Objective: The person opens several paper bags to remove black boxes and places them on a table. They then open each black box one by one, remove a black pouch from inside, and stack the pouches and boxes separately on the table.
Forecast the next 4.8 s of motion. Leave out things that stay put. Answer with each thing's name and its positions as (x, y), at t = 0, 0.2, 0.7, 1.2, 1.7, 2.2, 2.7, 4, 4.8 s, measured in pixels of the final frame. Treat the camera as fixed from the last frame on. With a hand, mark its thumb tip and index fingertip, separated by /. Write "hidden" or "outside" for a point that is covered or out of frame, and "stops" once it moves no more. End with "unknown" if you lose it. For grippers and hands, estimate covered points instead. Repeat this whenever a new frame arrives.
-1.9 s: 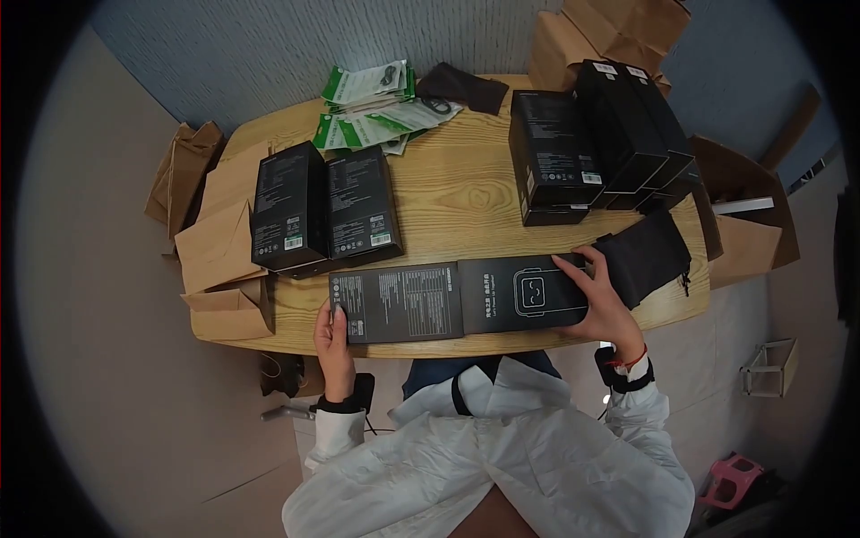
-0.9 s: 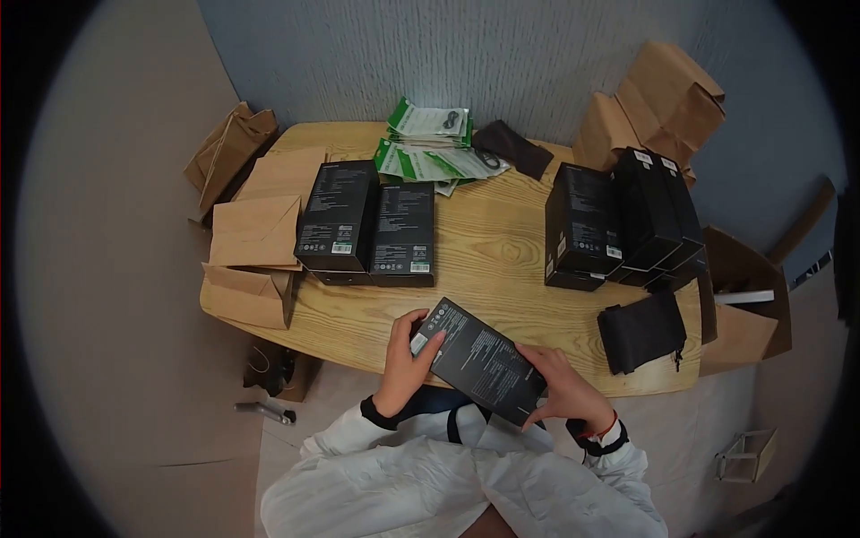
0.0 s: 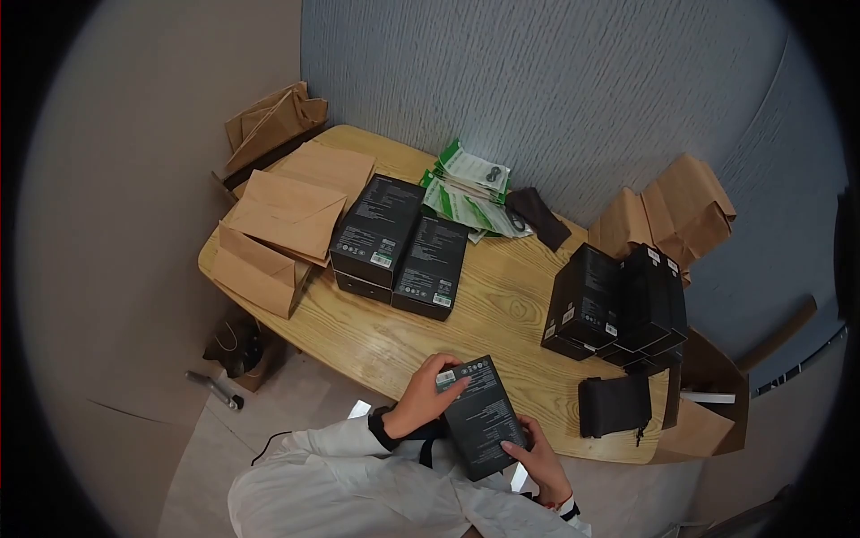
black printed box sleeve: (481, 417) (488, 420) (469, 241) (436, 247) stops
black printed box sleeve: (591, 295) (591, 295) (591, 295) (591, 295) (595, 295) (488, 401) (493, 396) (490, 411) (510, 391)
left hand: (467, 382)/(459, 364) (467, 386)/(460, 361) (389, 340)/(374, 314) (410, 356)/(403, 331) (438, 377)/(439, 353) (462, 421)/(462, 342) (454, 427)/(475, 371) (452, 436)/(479, 388) (449, 399)/(449, 373)
right hand: (501, 445)/(514, 416) (514, 446)/(514, 418) (496, 265)/(483, 258) (483, 290)/(512, 261) (566, 326)/(616, 312) (529, 443)/(551, 383) (536, 435)/(555, 383) (546, 421)/(552, 387) (558, 422)/(564, 379)

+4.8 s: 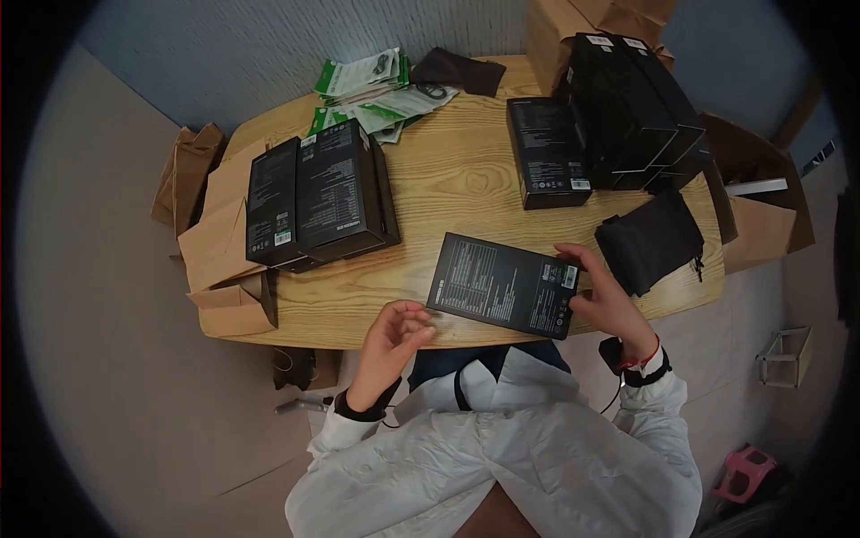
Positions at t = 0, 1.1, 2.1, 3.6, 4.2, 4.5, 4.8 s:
black printed box sleeve: (505, 285) (472, 306) (404, 296) (378, 299) stops
black inner box with white drawing: hidden (556, 301) (535, 289) (551, 292) (551, 295) (547, 295) (534, 288)
left hand: (429, 333)/(418, 303) (402, 303)/(391, 314) (338, 297)/(335, 298) (522, 338)/(509, 268) (524, 341)/(511, 268) (522, 339)/(509, 266) (508, 345)/(477, 257)
right hand: (577, 302)/(559, 246) (554, 336)/(548, 259) (586, 332)/(574, 247) (587, 327)/(593, 240) (591, 331)/(595, 256) (592, 331)/(593, 268) (595, 301)/(613, 256)

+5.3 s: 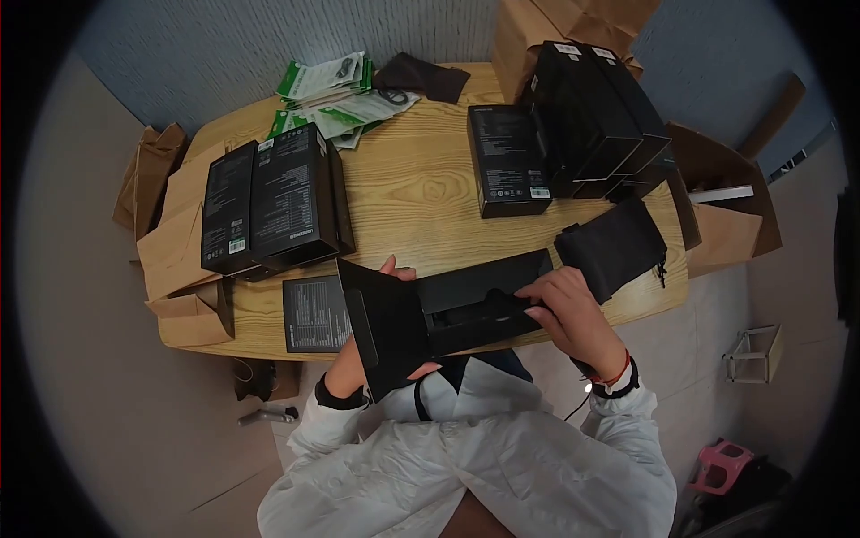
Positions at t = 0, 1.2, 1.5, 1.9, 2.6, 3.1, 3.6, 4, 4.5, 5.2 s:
black printed box sleeve: (320, 313) (320, 313) (320, 313) (320, 313) (320, 313) (320, 313) (320, 313) (320, 313) (320, 313) (347, 308)
black inner box with white drawing: (477, 307) (471, 309) (472, 308) (486, 300) (483, 297) (499, 298) (502, 292) (500, 297) (496, 297) (480, 297)
black drawstring pouch: hidden (473, 302) (510, 278) (622, 238) (614, 249) stops
left hand: (435, 373)/(390, 259) (441, 368)/(394, 259) (440, 366)/(393, 259) (441, 364)/(400, 264) (441, 368)/(392, 258) (447, 362)/(414, 257) (463, 357)/(448, 267) (466, 354)/(459, 285) (465, 356)/(461, 289) (306, 323)/(290, 306)
right hand: (530, 312)/(526, 297) (501, 302)/(498, 290) (534, 270)/(529, 261) (694, 219)/(675, 196) (670, 222)/(675, 211) (533, 292)/(526, 252) (534, 294)/(533, 254) (561, 279)/(560, 246) (538, 307)/(545, 248) (512, 335)/(501, 263)

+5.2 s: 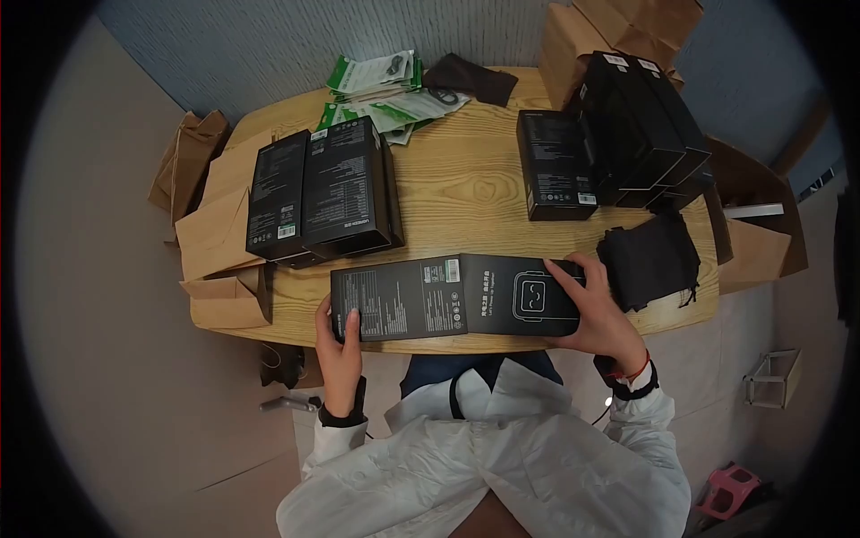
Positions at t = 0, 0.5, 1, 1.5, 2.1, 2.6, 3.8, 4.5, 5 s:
black printed box sleeve: (399, 299) (457, 309) (484, 308) (490, 283) (488, 276) (210, 188) (247, 186) stops
black inner box with white drawing: (527, 296) (540, 309) hidden hidden hidden hidden hidden hidden hidden
black printed box sleeve: (556, 161) (556, 161) (556, 161) (556, 161) (556, 161) (556, 161) (555, 154) (512, 320) (521, 318)
left hand: (351, 312)/(335, 294) (414, 324)/(379, 284) (446, 327)/(415, 277) (460, 326)/(440, 284) (477, 335)/(444, 272) (186, 265)/(191, 243) (383, 340)/(371, 311) (474, 369)/(480, 295) (471, 367)/(480, 292)
right hand: (554, 336)/(550, 264) (532, 352)/(526, 281) (528, 354)/(527, 272) (504, 373)/(533, 282) (512, 357)/(526, 288) (544, 336)/(543, 290) (527, 205)/(573, 157) (559, 310)/(554, 269) (557, 309)/(550, 253)

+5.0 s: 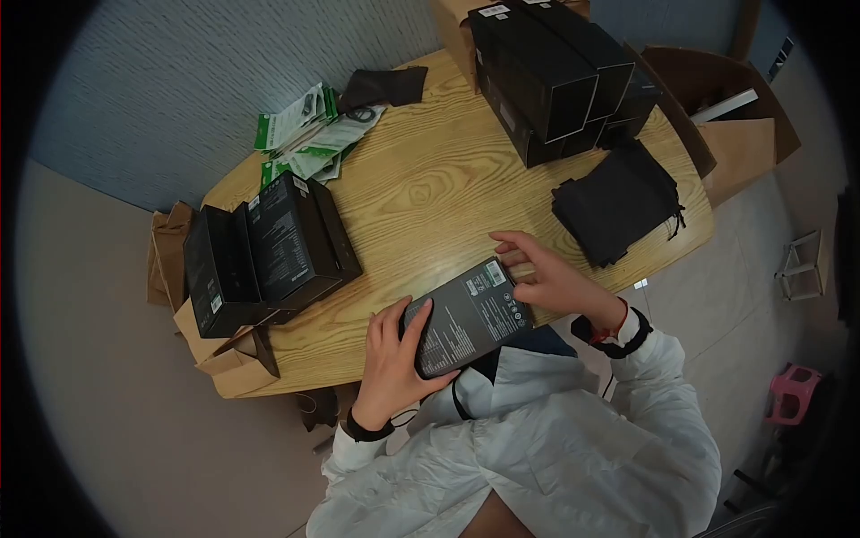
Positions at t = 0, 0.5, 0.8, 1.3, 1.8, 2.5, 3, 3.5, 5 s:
black printed box sleeve: (464, 319) (460, 322) (422, 336) (390, 343) (347, 351) (284, 363) stops
black inner box with white drawing: hidden (535, 280) (516, 287) (487, 298) (483, 292) (466, 298) (468, 299) (464, 302) (471, 297)
black drawstring pouch: hidden hidden hidden hidden hidden hidden hidden (472, 291) (520, 220)
left hand: (449, 372)/(427, 302) (440, 375)/(425, 305) (402, 386)/(388, 320) (372, 390)/(358, 327) (401, 398)/(366, 325) (456, 355)/(386, 279) (453, 363)/(381, 282) (457, 371)/(374, 279) (455, 365)/(387, 282)
right hand: (516, 292)/(492, 238) (560, 269)/(524, 222) (563, 265)/(525, 226) (531, 328)/(489, 252) (540, 320)/(494, 245) (508, 316)/(499, 303) (516, 310)/(496, 285) (496, 299)/(474, 273) (530, 248)/(515, 197)

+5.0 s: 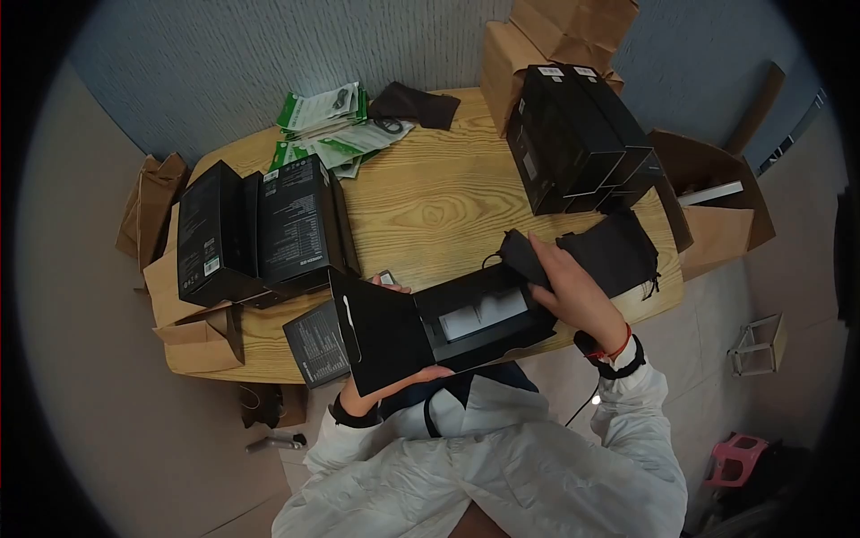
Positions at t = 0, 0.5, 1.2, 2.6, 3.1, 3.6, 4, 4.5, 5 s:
black printed box sleeve: (318, 343) (318, 343) (318, 343) (318, 343) (318, 343) (346, 327) (338, 343) (401, 344) (385, 235)
black inner box with white drawing: (484, 315) (482, 314) (486, 311) (493, 305) (490, 305) (478, 311) (462, 317) hidden hidden
black drawstring pouch: (525, 258) (583, 258) (616, 244) (609, 258) stops
left hand: (454, 377)/(408, 287) (454, 377)/(408, 291) (452, 373)/(414, 290) (455, 364)/(449, 306) (455, 365)/(449, 308) (389, 375)/(338, 302) (280, 345)/(277, 330) (365, 354)/(338, 319) (346, 363)/(343, 307)
right hand: (536, 282)/(535, 236) (620, 225)/(612, 214) (662, 213)/(660, 206) (550, 302)/(555, 255) (540, 294)/(547, 253) (518, 342)/(511, 263) (507, 346)/(490, 271) (468, 377)/(455, 299) (478, 304)/(506, 193)

